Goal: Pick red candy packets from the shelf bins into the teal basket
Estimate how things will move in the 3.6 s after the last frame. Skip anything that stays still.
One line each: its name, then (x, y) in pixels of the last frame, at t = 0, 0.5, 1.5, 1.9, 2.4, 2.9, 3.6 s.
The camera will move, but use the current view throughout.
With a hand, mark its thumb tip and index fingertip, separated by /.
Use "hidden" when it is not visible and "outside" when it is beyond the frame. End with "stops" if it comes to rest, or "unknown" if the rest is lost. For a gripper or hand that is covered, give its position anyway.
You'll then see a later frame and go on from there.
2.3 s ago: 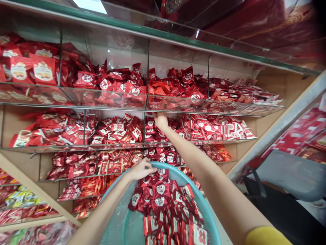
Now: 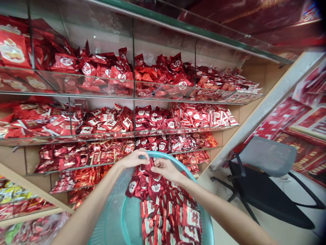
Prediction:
teal plastic basket: (151, 208) (150, 208) (150, 209) (147, 207) (148, 207) (148, 205) (147, 202)
red candy packet with round white logo: (152, 165) (151, 166) (155, 167) (158, 171) (155, 171) hidden hidden
left hand: (151, 162)/(149, 162) (150, 164)/(148, 164) (151, 160)/(148, 161) (149, 153)/(148, 160) stops
right hand: (150, 169)/(154, 168) (150, 170)/(153, 172) (160, 166)/(162, 168) (163, 167)/(165, 168) (162, 166)/(163, 170) (157, 180)/(155, 174) (155, 177)/(155, 167)

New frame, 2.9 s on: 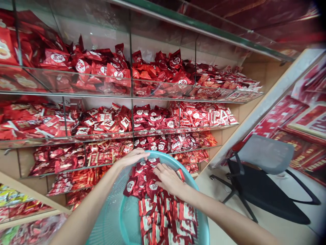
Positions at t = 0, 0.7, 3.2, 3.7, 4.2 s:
left hand: (150, 154)/(148, 162) (148, 153)/(146, 161) (137, 143)/(139, 154) stops
right hand: (156, 181)/(155, 175) (154, 178)/(155, 168) (146, 169)/(145, 170) (138, 188)/(140, 186) (127, 204)/(123, 202)

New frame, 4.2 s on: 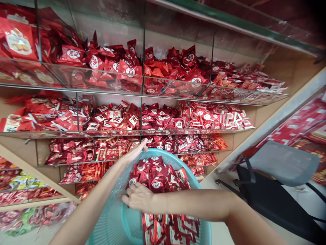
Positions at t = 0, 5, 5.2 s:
right hand: (132, 200)/(128, 198) (159, 156)/(161, 159) (153, 153)/(156, 158)

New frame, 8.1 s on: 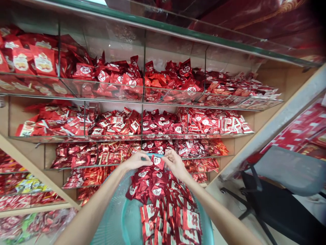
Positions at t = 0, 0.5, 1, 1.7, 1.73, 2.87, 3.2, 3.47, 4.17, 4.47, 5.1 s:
teal plastic basket: (151, 209) (152, 212) (151, 212) (150, 212) (150, 212) (154, 201) (153, 200) (151, 200) (150, 206) (149, 207) (148, 204)
red candy packet with round white logo: (157, 161) (158, 160) (160, 160) (157, 175) (157, 175) (155, 169) stops
left hand: (153, 163)/(151, 165) (154, 163)/(150, 165) (155, 163)/(150, 165) (151, 149)/(151, 160) (151, 149)/(151, 160) (150, 148)/(150, 158) (148, 148)/(149, 158) (145, 149)/(146, 158) stops
right hand: (163, 157)/(166, 157) (162, 165)/(167, 159) (166, 165)/(167, 157) (163, 177)/(162, 172) (162, 177)/(162, 173) (172, 140)/(175, 144) (170, 116)/(170, 122) (166, 119)/(166, 121) (169, 118)/(167, 118) stops

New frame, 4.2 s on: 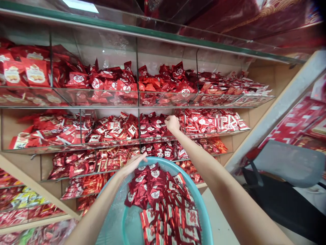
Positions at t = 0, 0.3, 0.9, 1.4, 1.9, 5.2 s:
right hand: (166, 121)/(165, 121) (162, 119)/(165, 122) (164, 122)/(164, 121) (162, 121)/(162, 121) (157, 123)/(161, 125) (155, 128)/(155, 127)

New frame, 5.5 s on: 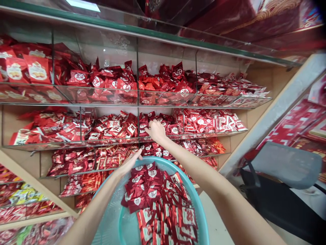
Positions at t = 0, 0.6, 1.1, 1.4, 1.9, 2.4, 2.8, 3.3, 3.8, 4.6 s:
red candy packet with round white logo: (148, 131) (148, 148) (151, 154) (151, 154) (152, 157) (152, 158) (153, 163) (153, 161) (156, 162) (149, 177)
left hand: (140, 151)/(142, 161) (144, 161)/(145, 160) (148, 164)/(149, 163) (150, 163)/(148, 164) (150, 164)/(147, 166) (149, 164)/(147, 167) (148, 165)/(149, 167) (148, 156)/(149, 162) (151, 160)/(149, 164) (144, 149)/(149, 161)
right hand: (146, 128)/(148, 128) (155, 142)/(156, 145) (159, 154)/(160, 156) (159, 157)/(160, 158) (160, 160)/(160, 162) (160, 159)/(160, 161) (160, 162)/(159, 161) (159, 168)/(155, 168) (158, 168)/(162, 155) (153, 180)/(150, 175)

